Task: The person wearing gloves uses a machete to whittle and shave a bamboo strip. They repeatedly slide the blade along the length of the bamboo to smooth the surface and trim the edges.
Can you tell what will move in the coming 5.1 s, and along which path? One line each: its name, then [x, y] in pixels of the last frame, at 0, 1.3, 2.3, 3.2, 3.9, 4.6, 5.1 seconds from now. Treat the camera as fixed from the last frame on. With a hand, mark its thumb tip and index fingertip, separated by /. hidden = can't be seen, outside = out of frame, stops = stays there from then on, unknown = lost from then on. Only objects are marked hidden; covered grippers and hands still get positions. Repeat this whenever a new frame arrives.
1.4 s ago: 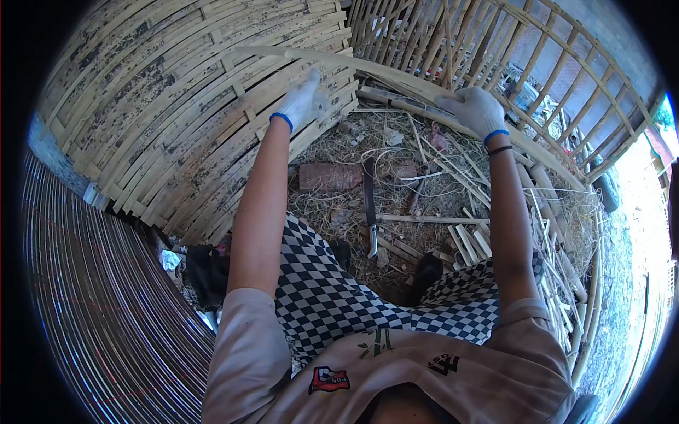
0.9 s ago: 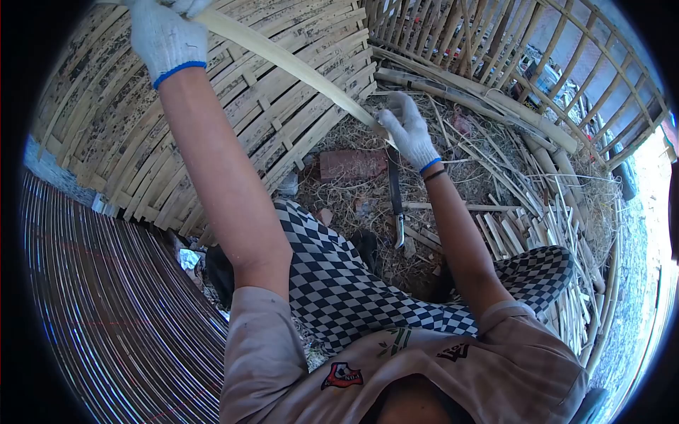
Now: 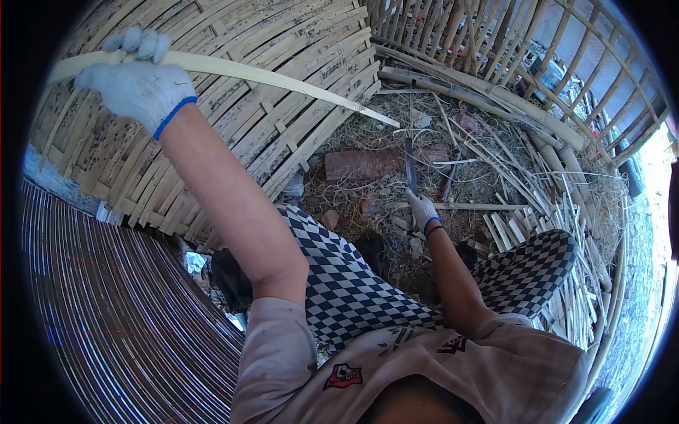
long pale bamboo strip: [255, 74] [329, 47] [329, 41] [330, 37] [343, 37] [329, 40] [323, 46]
dark-bladed machete with metal handle: [413, 182] [386, 19] [366, 22] [344, 15] [373, 41] [376, 66] [375, 66]
left hand: [75, 83]/[122, 44] outside outside outside outside outside outside/[211, 10]
right hand: [408, 188]/[407, 202] [392, 68]/[389, 50] [413, 110]/[411, 76] [374, 63]/[384, 49] [387, 91]/[396, 80] [380, 110]/[387, 105] [379, 117]/[382, 101]

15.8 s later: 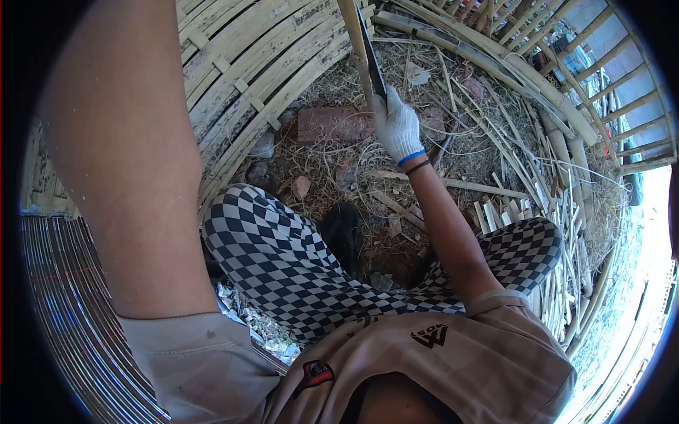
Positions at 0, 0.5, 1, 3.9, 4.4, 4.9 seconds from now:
dark-bladed machete with metal handle: [378, 83] [389, 149] [395, 61] hidden hidden hidden
right hand: [376, 100]/[381, 100] [386, 157]/[389, 158] [404, 84]/[397, 89] unknown

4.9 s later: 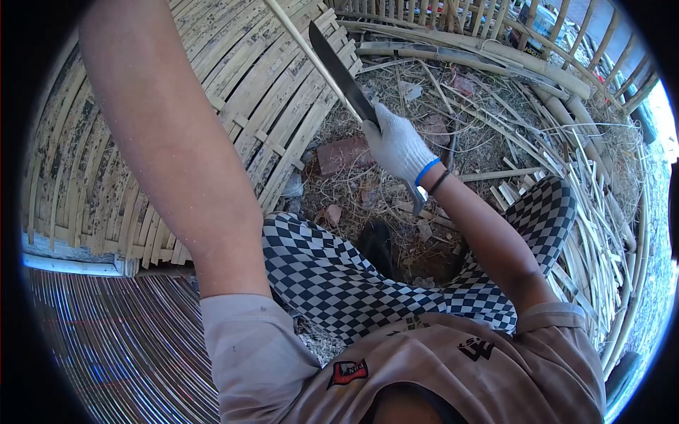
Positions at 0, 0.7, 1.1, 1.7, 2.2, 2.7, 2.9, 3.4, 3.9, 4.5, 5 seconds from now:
long pale bamboo strip: hidden [251, 46] [253, 59] [231, 85] [232, 86] [249, 80] [241, 95] [245, 104] [254, 95] [258, 94] [258, 77]
dark-bladed machete with metal handle: hidden [318, 95] [343, 97] [339, 106] [350, 119] [350, 109] [343, 112] [335, 108] [381, 131] [388, 138] [392, 138]

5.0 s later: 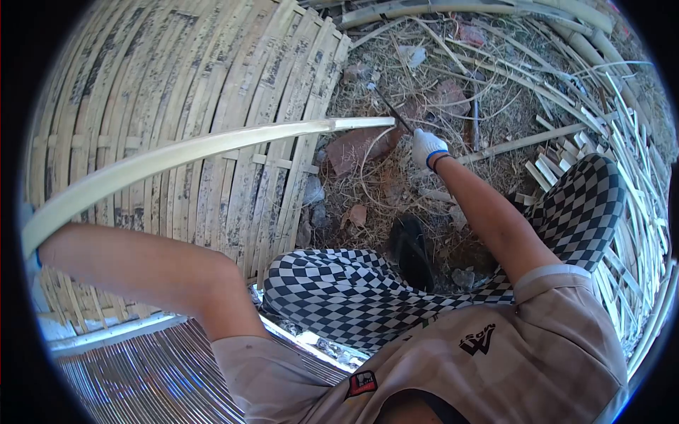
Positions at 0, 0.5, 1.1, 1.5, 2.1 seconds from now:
long pale bamboo strip: [196, 147] [67, 154] hidden hidden [44, 151]
dark-bladed machete with metal handle: [401, 120] [433, 167] outside hidden hidden
right hand: [416, 144]/[419, 140] [432, 176]/[435, 171] [278, 75]/[298, 83] unknown

